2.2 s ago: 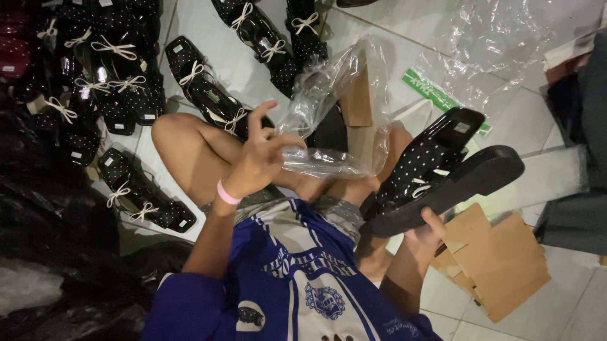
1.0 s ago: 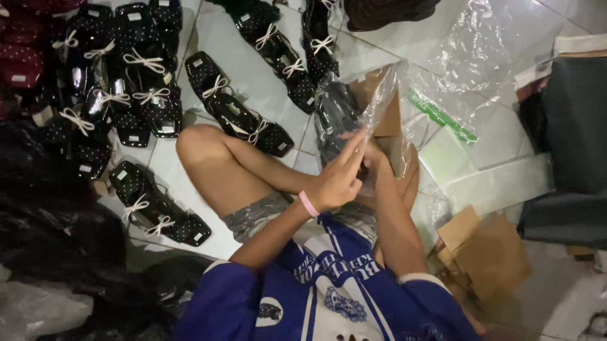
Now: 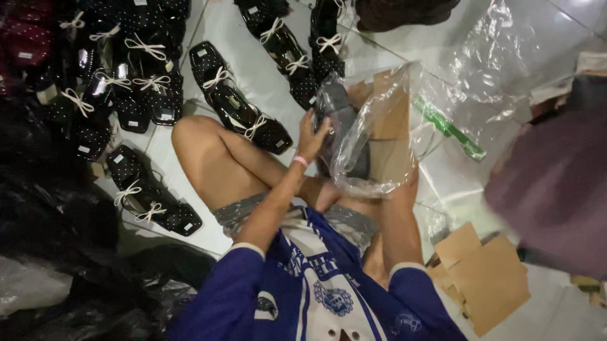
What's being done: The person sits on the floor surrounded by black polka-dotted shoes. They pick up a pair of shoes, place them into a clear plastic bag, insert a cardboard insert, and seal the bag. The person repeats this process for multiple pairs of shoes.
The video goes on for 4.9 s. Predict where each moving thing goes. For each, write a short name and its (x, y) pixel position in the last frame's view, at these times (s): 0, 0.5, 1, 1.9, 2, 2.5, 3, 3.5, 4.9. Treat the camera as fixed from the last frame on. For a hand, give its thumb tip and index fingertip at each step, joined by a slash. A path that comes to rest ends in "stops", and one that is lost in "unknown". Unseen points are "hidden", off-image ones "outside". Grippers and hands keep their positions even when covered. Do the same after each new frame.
pair of black polka-dot shoes: (341, 128) (343, 135) (351, 139) (342, 138) (329, 139) stops
black polka-dot shoe with bow: (327, 47) (327, 47) (327, 47) (327, 47) (327, 47) (327, 47) (327, 47) (318, 43) (326, 141)
left hand: (325, 117)/(311, 107) (346, 123)/(327, 100) (366, 113)/(339, 83) (348, 125)/(326, 98) (312, 126)/(298, 107) (235, 97)/(188, 103) (243, 105)/(207, 101) (252, 147)/(237, 140) (277, 73)/(271, 65)
right hand: (398, 148)/(392, 141) (379, 142)/(375, 136) (387, 142)/(384, 136) (411, 160)/(409, 154) (437, 163)/(435, 155) (268, 152)/(264, 132) (268, 156)/(275, 124) (303, 50)/(327, 21) (358, 130)/(322, 131)

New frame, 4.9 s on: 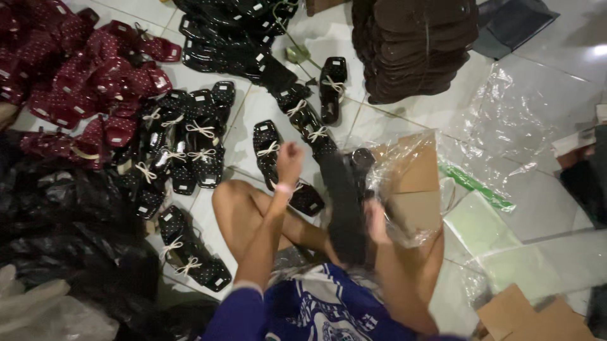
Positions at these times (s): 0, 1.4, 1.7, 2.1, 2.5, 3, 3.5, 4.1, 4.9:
black polka-dot shoe with bow: (345, 207) (395, 207) (412, 189) (398, 187) (383, 188) (406, 189) (363, 192) (372, 192) (354, 204)
black polka-dot shoe with bow: (332, 88) (331, 125) (342, 188) (325, 184) (319, 182) (314, 179) (324, 183) stops
left hand: (300, 148)/(295, 141) (318, 154)/(310, 137) (329, 203)/(333, 181) (327, 222)/(314, 177) (342, 228)/(309, 176) (335, 221)/(305, 172) (336, 229)/(313, 174) (335, 226)/(314, 171) (333, 223)/(313, 179)
right hand: (373, 197)/(340, 197) (411, 229)/(400, 215) (403, 223)/(397, 209) (398, 218)/(401, 200) (390, 217)/(388, 196) (402, 218)/(405, 194) (377, 215)/(377, 193) (376, 212)/(375, 192) (366, 228)/(365, 205)

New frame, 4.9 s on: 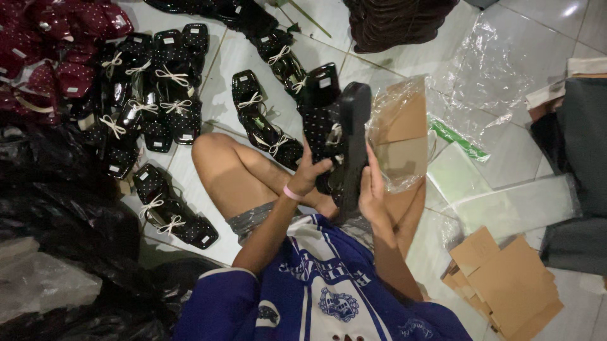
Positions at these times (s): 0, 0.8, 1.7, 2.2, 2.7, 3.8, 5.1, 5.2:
clear plastic bag: (396, 134) (396, 134) (396, 134) (396, 134) (396, 134) (396, 134) (372, 136) (373, 135)
black polka-dot shoe with bow: (353, 147) (357, 151) (361, 163) (348, 156) (355, 156) (347, 152) (445, 142) (418, 133)
black polka-dot shoe with bow: (321, 123) (323, 123) (335, 126) (320, 122) (324, 131) (331, 117) (456, 123) (415, 119)
left hand: (334, 163)/(311, 120) (339, 174)/(312, 120) (345, 178)/(326, 118) (336, 166)/(325, 128) (342, 169)/(334, 142) (358, 172)/(330, 132) (361, 134)/(369, 126) (358, 130)/(362, 117)
right hand: (367, 167)/(366, 145) (373, 167)/(368, 148) (381, 173)/(373, 156) (363, 170)/(364, 150) (379, 165)/(373, 152) (365, 169)/(372, 149) (432, 153)/(445, 143) (406, 138)/(426, 134)

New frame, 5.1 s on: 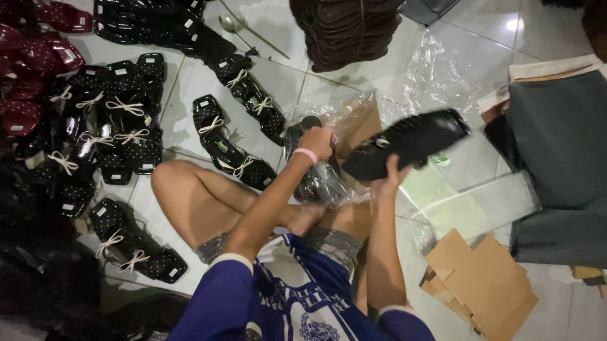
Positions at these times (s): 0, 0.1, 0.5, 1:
clear plastic bag: (337, 147) (337, 147) (329, 147) (309, 141)
black polka-dot shoe with bow: (406, 147) (381, 140) (335, 163) (303, 136)
black polka-dot shoe with bow: (413, 128) (376, 128) (323, 154) (291, 142)
left hand: (328, 146)/(335, 138) (323, 143)/(326, 129) (330, 148)/(326, 115) (321, 164)/(330, 137)
right hand: (394, 158)/(406, 147) (369, 146)/(389, 141) (337, 158)/(337, 155) (332, 168)/(341, 151)

